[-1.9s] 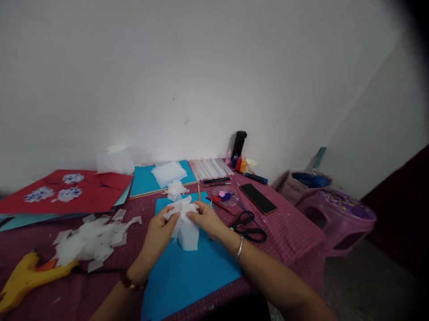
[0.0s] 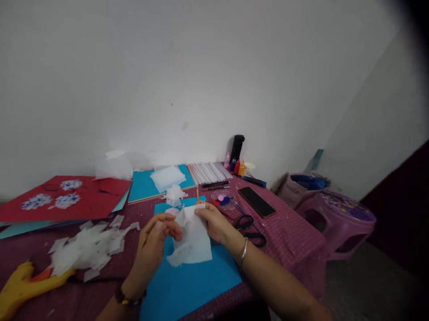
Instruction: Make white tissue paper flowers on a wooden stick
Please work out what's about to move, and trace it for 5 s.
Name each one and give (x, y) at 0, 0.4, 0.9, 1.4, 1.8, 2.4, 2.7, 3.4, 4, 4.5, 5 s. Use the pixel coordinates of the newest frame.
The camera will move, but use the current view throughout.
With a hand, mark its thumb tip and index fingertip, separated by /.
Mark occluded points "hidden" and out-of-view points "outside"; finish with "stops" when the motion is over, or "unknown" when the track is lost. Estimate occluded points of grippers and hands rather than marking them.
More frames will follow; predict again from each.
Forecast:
white tissue paper sheet: (192, 237) (193, 239) (190, 248) (184, 234) (185, 238) (184, 238) (185, 245) (179, 245) (189, 253) (186, 255) (189, 260)
left hand: (166, 221)/(173, 220) (173, 228)/(175, 205) (167, 228)/(160, 236) unknown
right hand: (195, 214)/(196, 211) (199, 217)/(197, 211) (201, 217)/(199, 212) (200, 215)/(198, 211) (200, 210)/(199, 206) (197, 210)/(197, 208) (193, 215)/(194, 215) (195, 215)/(190, 211) (185, 224)/(183, 219) (186, 227)/(183, 228) (183, 229)/(184, 227)

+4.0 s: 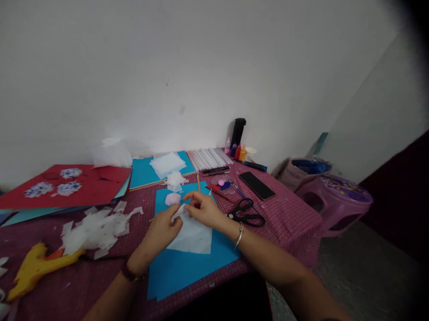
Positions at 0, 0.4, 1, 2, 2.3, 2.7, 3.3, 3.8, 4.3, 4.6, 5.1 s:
right hand: (186, 208)/(183, 203) (187, 211)/(184, 212) (184, 212)/(185, 210) (185, 214)/(183, 214) (186, 214)/(184, 214) (184, 216)/(183, 215) (187, 218)/(185, 218) stops

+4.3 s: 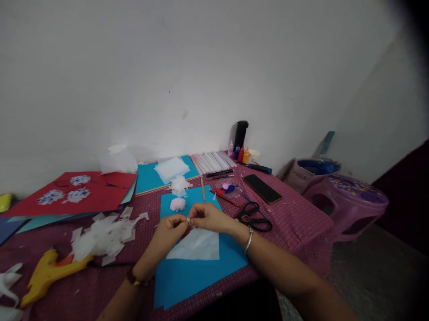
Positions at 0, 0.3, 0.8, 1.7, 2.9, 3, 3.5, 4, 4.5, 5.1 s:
left hand: (189, 224)/(190, 231) (189, 224)/(189, 231) (189, 223)/(192, 229) (184, 217)/(180, 223) (194, 223)/(194, 231) (194, 222)/(192, 230) (190, 222)/(188, 231) (186, 220)/(184, 226) stops
right hand: (190, 222)/(192, 221) (192, 223)/(194, 222) (191, 221)/(193, 221) (192, 209)/(195, 212) (187, 219)/(197, 225) (190, 216)/(199, 224) (189, 218)/(193, 221) (194, 216)/(199, 218) (194, 208)/(200, 213) (191, 220)/(192, 220)

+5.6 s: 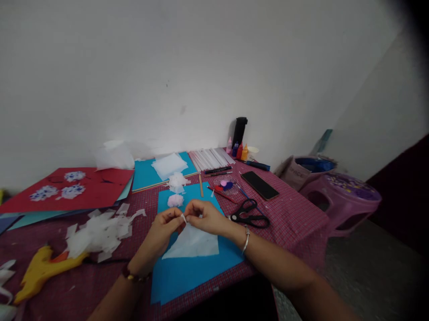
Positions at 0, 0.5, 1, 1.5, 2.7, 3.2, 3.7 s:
white tissue paper sheet: (193, 241) (193, 242) (194, 238) (184, 227) (186, 213) (186, 208) (189, 215)
left hand: (184, 219)/(181, 224) (185, 216)/(183, 223) (189, 222)/(186, 211) (164, 198)/(175, 202) (179, 210)/(177, 204) (176, 210)/(175, 202) (175, 212)/(172, 210)
right hand: (187, 219)/(187, 218) (187, 218)/(188, 218) (191, 212)/(188, 208) (190, 211)/(189, 209) (195, 209)/(191, 200) (197, 203)/(195, 199) (200, 203)/(199, 202)

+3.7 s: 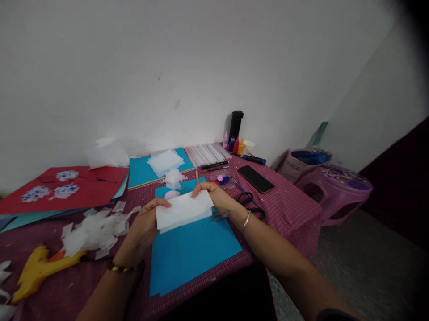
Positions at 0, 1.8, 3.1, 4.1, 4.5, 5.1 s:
white tissue paper sheet: (184, 210) (155, 196) (161, 196) (172, 200) (178, 202) (178, 210)
black-handled scissors: (249, 205) (233, 210) (191, 228) (199, 223) (201, 216) (232, 244)
left hand: (170, 208)/(167, 206) (152, 206)/(149, 196) (164, 203)/(162, 186) (181, 209)/(184, 206) (188, 218)/(193, 216) (176, 206)/(177, 201)
right hand: (195, 198)/(195, 197) (254, 211)/(233, 204) (198, 222)/(180, 221) (202, 213)/(190, 224) (208, 207)/(192, 215) (246, 251)/(226, 250)

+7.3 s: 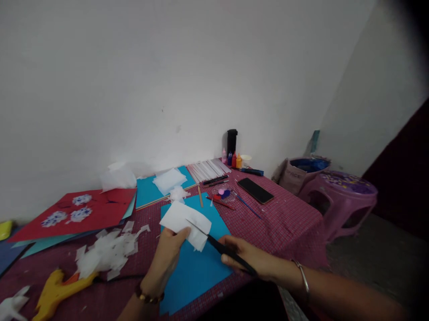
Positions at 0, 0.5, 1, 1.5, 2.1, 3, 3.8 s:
white tissue paper sheet: (186, 224) (187, 226) (191, 228) (190, 238) (194, 241) (198, 285) (170, 283)
black-handled scissors: (221, 249) (221, 250) (217, 246) (215, 248) (214, 245) (215, 228) (215, 263)
left hand: (192, 227)/(185, 211) (181, 219)/(181, 212) (191, 227)/(192, 219) (183, 223)/(182, 222) (190, 226)/(190, 230) (181, 268)/(183, 250) (174, 265)/(174, 265)
right hand: (222, 260)/(219, 253) (222, 264)/(220, 256) (219, 259)/(217, 254) (220, 263)/(218, 257) (219, 257)/(218, 254) (219, 239)/(217, 239) (235, 273)/(217, 256)

